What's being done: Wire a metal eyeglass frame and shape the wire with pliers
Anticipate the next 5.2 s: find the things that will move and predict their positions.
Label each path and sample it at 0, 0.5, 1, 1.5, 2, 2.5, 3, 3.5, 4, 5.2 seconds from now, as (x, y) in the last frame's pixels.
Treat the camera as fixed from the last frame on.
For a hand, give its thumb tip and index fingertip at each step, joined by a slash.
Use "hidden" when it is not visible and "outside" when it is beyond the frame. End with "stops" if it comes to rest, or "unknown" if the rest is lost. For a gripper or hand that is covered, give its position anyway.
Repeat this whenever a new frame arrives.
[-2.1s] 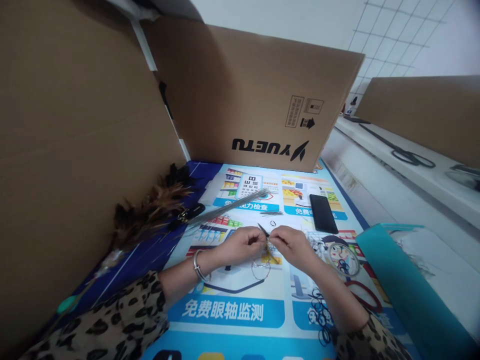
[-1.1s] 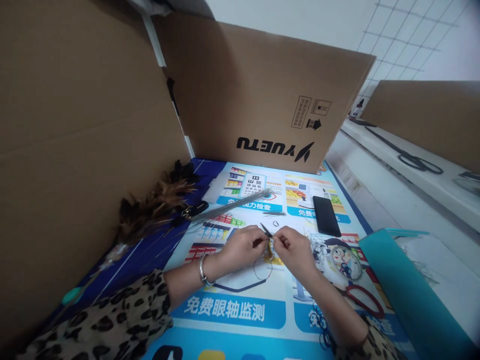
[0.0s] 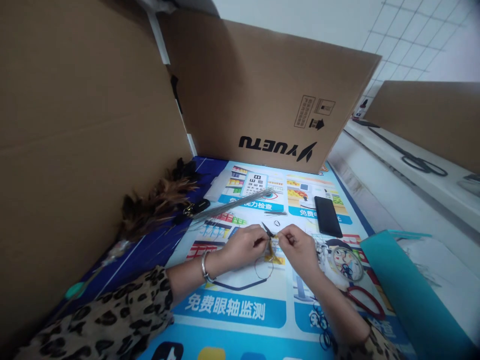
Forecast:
left hand: (262, 241)/(267, 245) (262, 237)/(265, 241) (263, 238)/(265, 243) (262, 238)/(263, 242) (263, 238)/(263, 242) (263, 238)/(264, 241) (263, 240)/(262, 243) (263, 240)/(262, 244) (260, 234)/(261, 237) (264, 239)/(264, 242)
right hand: (284, 237)/(282, 240) (279, 239)/(275, 243) (276, 241)/(273, 244) (273, 244)/(271, 247) (273, 246)/(270, 251) (272, 244)/(268, 247) (271, 246)/(267, 250) (271, 248)/(267, 252) (273, 244)/(271, 249) (272, 244)/(272, 252)

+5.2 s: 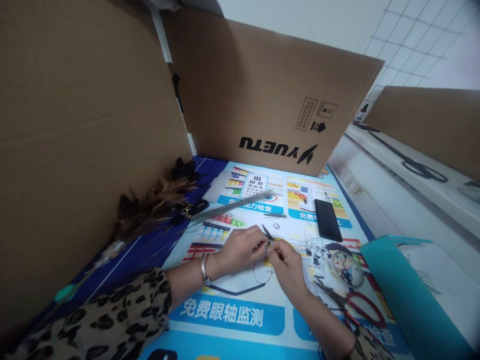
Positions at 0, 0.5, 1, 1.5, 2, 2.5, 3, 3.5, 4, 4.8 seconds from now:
right hand: (272, 248)/(272, 256) (271, 246)/(271, 255) (279, 245)/(279, 250) (280, 245)/(281, 250) (275, 247)/(276, 253) (276, 247)/(277, 254) (275, 250)/(276, 256) (278, 248)/(278, 255) (279, 250)/(279, 257) (277, 252)/(277, 258)

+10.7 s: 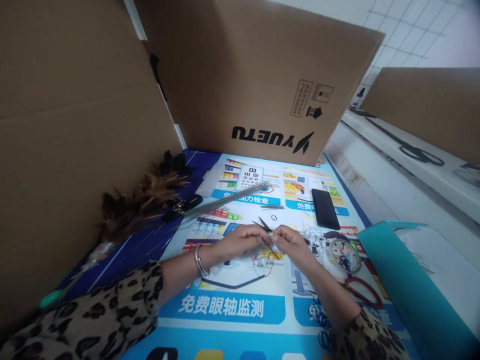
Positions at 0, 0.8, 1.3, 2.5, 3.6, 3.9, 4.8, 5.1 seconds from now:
thin metal wire eyeglass frame: (269, 243) (266, 244) (266, 241) (265, 241) (263, 236) (262, 242) (283, 238) (289, 233)
left hand: (264, 239)/(270, 242) (265, 240)/(263, 244) (265, 235)/(265, 243) (265, 235)/(263, 237) (261, 227)/(260, 229) (261, 231)/(260, 233) (266, 242)/(268, 244) (270, 239)/(270, 238)
right hand: (274, 236)/(276, 243) (273, 234)/(276, 242) (272, 234)/(276, 243) (269, 238)/(271, 244) (268, 241)/(269, 245) (264, 255)/(265, 257) (300, 232)/(300, 235) (318, 236)/(317, 238)

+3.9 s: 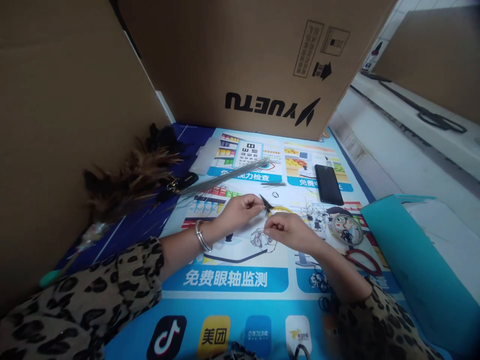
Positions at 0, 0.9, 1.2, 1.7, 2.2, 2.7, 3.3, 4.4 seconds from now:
thin metal wire eyeglass frame: (265, 219) (287, 214) (295, 209) (335, 196) (337, 194) (348, 186) (339, 186) (339, 197)
left hand: (263, 207)/(262, 210) (269, 219)/(271, 221) (274, 216)/(273, 214) (330, 189)/(322, 187) (336, 188)/(326, 188) (348, 177)/(333, 178) (338, 184)/(331, 185) (332, 214)/(329, 212)
right hand: (268, 231)/(268, 233) (308, 207)/(307, 210) (329, 210)/(328, 212) (353, 200)/(345, 203) (356, 191)/(343, 198) (371, 204)/(360, 180) (354, 187)/(347, 177) (357, 194)/(346, 184)

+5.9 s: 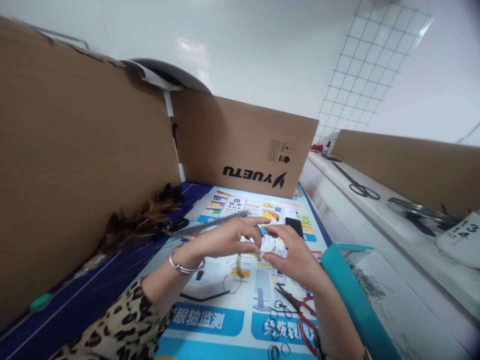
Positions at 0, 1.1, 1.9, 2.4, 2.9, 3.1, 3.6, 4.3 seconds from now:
left hand: (260, 252)/(260, 254) (261, 257)/(263, 251) (262, 258)/(262, 250) (261, 257)/(265, 242) stops
right hand: (266, 256)/(263, 230) (269, 261)/(275, 244) (268, 262)/(272, 240) stops

